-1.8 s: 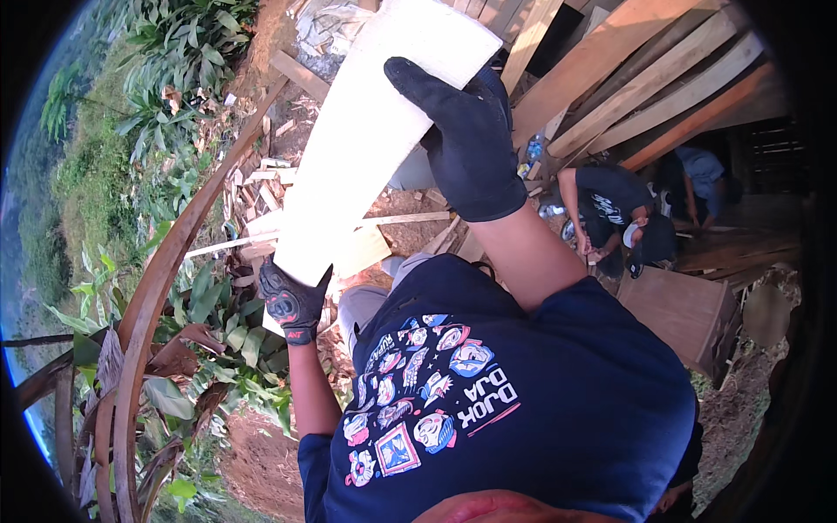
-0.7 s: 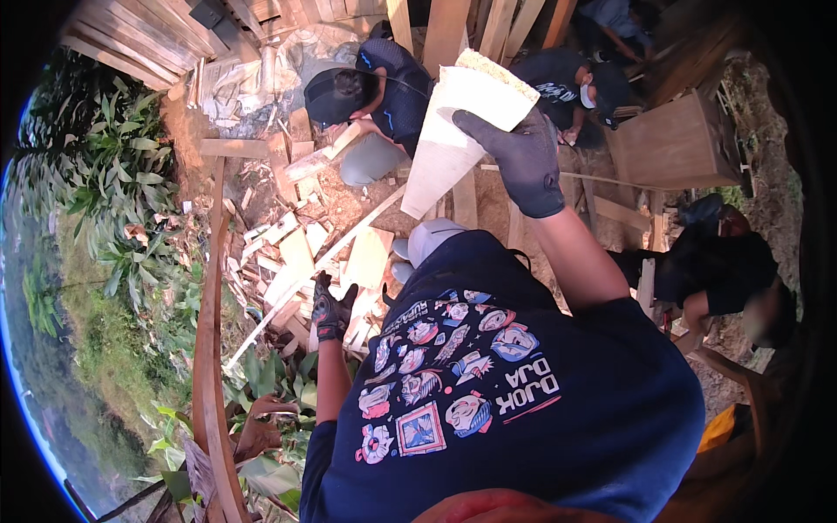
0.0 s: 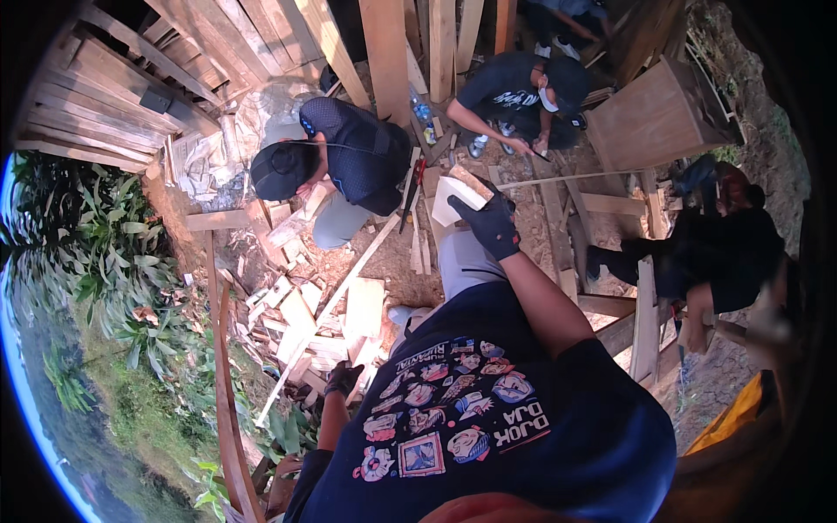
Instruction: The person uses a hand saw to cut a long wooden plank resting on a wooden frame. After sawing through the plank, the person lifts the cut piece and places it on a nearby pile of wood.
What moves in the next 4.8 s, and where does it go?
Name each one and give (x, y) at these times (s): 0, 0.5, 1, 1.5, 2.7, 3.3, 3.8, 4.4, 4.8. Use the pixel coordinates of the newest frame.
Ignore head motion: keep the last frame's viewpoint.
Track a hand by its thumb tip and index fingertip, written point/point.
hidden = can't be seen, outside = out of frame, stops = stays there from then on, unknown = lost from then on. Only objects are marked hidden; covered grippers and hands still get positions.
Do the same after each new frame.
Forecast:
short thick pale plank: (455, 199) (460, 146) (451, 53) (448, 13) (420, 23) (420, 11) stops
left hand: (362, 367)/(347, 362) (401, 326)/(379, 338) (448, 323)/(441, 338) (469, 334)/(467, 348) (497, 342)/(500, 357) (494, 341)/(499, 357) (470, 318)/(474, 335) (442, 294)/(445, 307) (455, 310)/(461, 318)
right hand: (453, 199)/(457, 175) (475, 132)/(471, 120) (465, 16)/(466, 15) outside outside outside (458, 97)/(450, 98) (458, 133)/(447, 127) (454, 96)/(448, 100)

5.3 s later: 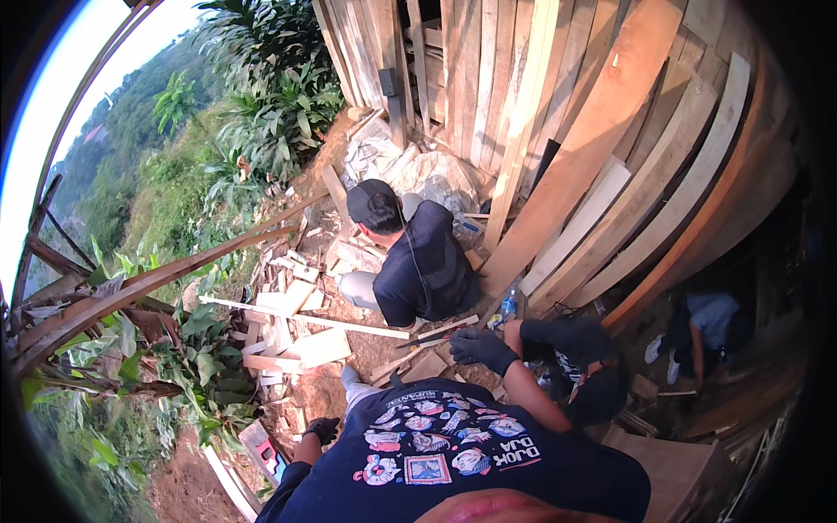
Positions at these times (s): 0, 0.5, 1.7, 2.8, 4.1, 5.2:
long pale plank with reddish end: (229, 484) (229, 484) (229, 484) (229, 484) outside outside
left hand: (340, 419)/(339, 428) (342, 406)/(340, 416) (297, 461)/(297, 464) (322, 468)/(310, 489) (389, 378)/(408, 375) (429, 432)/(442, 434)
right hand: (456, 340)/(451, 339) (520, 315)/(522, 292) (498, 382)/(494, 378) (307, 311)/(314, 309) (234, 448)/(220, 460) (241, 457)/(235, 467)

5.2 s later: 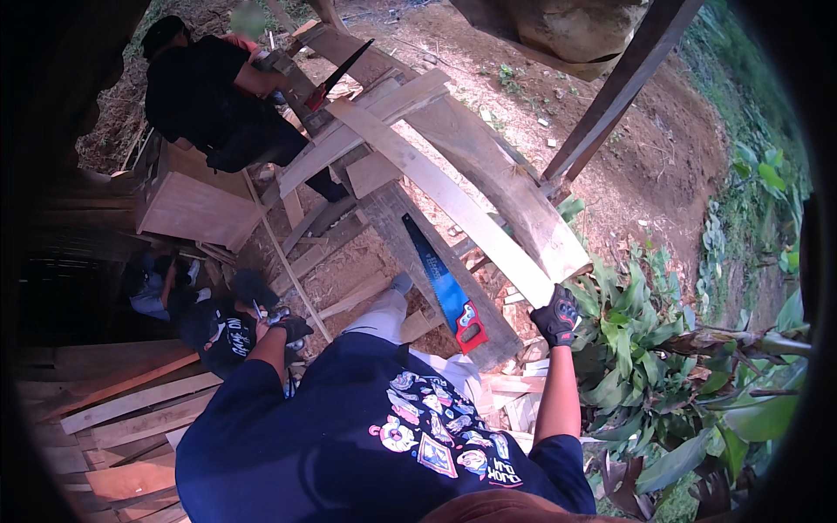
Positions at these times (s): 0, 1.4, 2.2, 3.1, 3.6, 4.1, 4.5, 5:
long pale plank with reddish end: (451, 196) (397, 260) (390, 258) (436, 261) (446, 274) (454, 282) (454, 293) (446, 285)
hand saw with red handle and blue blade: (446, 288) (446, 288) (464, 290) (496, 411) (501, 397) (497, 394) (499, 386) (504, 392)
left hand: (306, 341)/(303, 333) (387, 251)/(408, 239) (384, 263)/(405, 242) (412, 254)/(439, 228) (413, 262)/(433, 228) (445, 296)/(480, 275) (467, 343)/(498, 330) (466, 339)/(496, 327)
right hand: (537, 309)/(552, 289) (465, 380)/(502, 374) (497, 321)/(505, 321) (469, 434)/(471, 439) (477, 416)/(478, 424) (461, 403)/(487, 407) (456, 406)/(482, 407) (466, 415)/(490, 416)

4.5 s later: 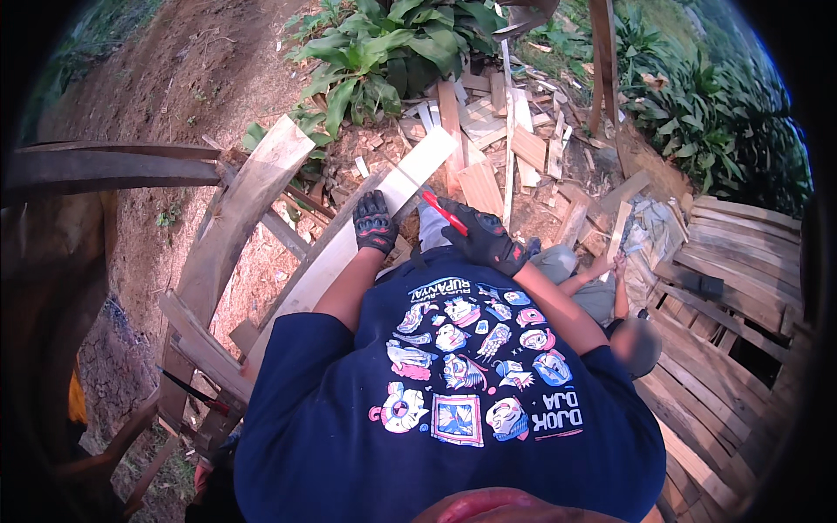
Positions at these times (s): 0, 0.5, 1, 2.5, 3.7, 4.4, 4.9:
hand saw with red handle and blue blade: (418, 188) (421, 185) (424, 182) (414, 176) (431, 181) (406, 168) (383, 155)
left hand: (396, 221)/(375, 191) (392, 222)/(373, 194) (390, 220)/(372, 195) (370, 172)/(364, 190) stops
right hand: (450, 232)/(447, 202) (457, 221)/(453, 194) (453, 218)/(453, 191) (447, 215)/(442, 188) (469, 211)/(468, 187) (432, 191)/(433, 172) (398, 172)/(399, 156)

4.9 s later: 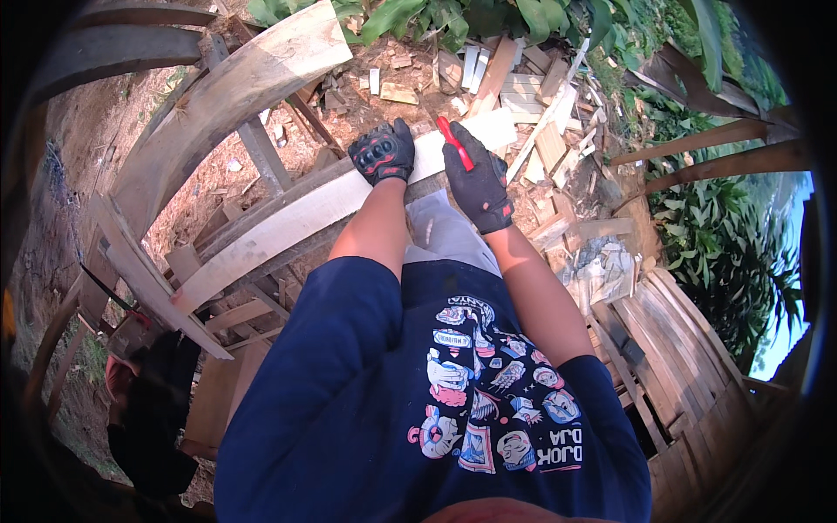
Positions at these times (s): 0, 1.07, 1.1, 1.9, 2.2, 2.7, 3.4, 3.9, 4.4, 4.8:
hand saw with red handle and blue blade: (441, 122) (479, 182) (482, 189) (486, 197) (450, 139) (485, 211) (469, 151) (459, 156) (482, 193) (442, 122)
left hand: (398, 122)/(386, 140) (400, 122)/(390, 140) (399, 123)/(389, 142) (398, 122)/(388, 140) (397, 126)/(387, 145) (394, 122)/(381, 140) (395, 119)/(382, 129) (412, 119)/(396, 131) stops
right hand: (453, 157)/(460, 134) (506, 245)/(515, 213) (510, 258)/(519, 224) (511, 265)/(516, 236) (458, 176)/(467, 152) (498, 282)/(510, 250) (482, 190)/(490, 169) (462, 219)/(474, 180) (501, 255)/(502, 233) (457, 166)/(462, 143)

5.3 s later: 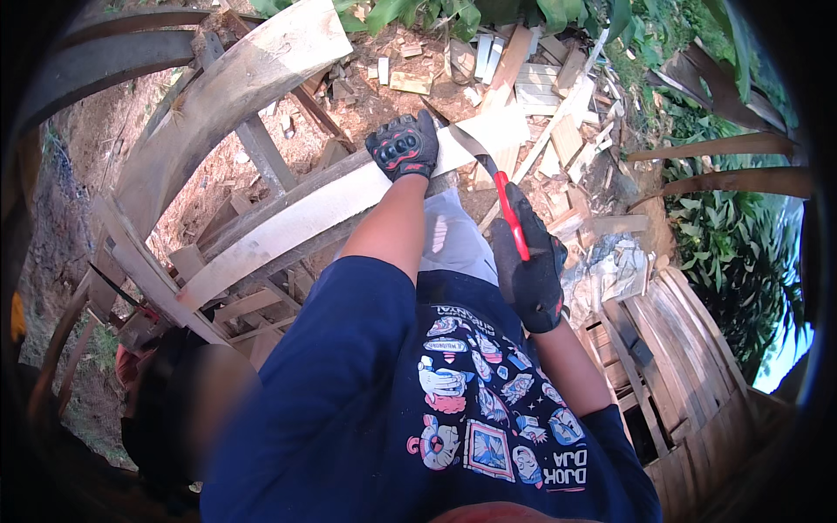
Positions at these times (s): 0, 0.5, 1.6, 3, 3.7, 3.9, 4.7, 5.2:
long pale plank with reddish end: (345, 195) (349, 193) (346, 181) (349, 230) (390, 203) (396, 208) (396, 208) (299, 238)
hand saw with red handle and blue blade: (487, 160) (467, 166) (459, 147) (541, 124) (617, 111) (632, 130) (524, 138) (467, 131)
small rectangular wood piece: (187, 261) (187, 261) (187, 261) (187, 261) (187, 261) (187, 261) (217, 270) (323, 209)
left hand: (419, 115)/(405, 128) (418, 115)/(402, 130) (408, 112)/(396, 127) (333, 250)/(294, 205) (350, 242)/(321, 196) (261, 238)/(213, 232) (240, 268)/(201, 272) (343, 236)/(287, 198)
right hand: (499, 238)/(509, 200) (486, 220)/(492, 189) (452, 208)/(466, 177) (597, 167)/(597, 148) (660, 156)/(663, 135) (676, 178)/(676, 156) (571, 169)/(573, 148) (485, 150)/(493, 134)

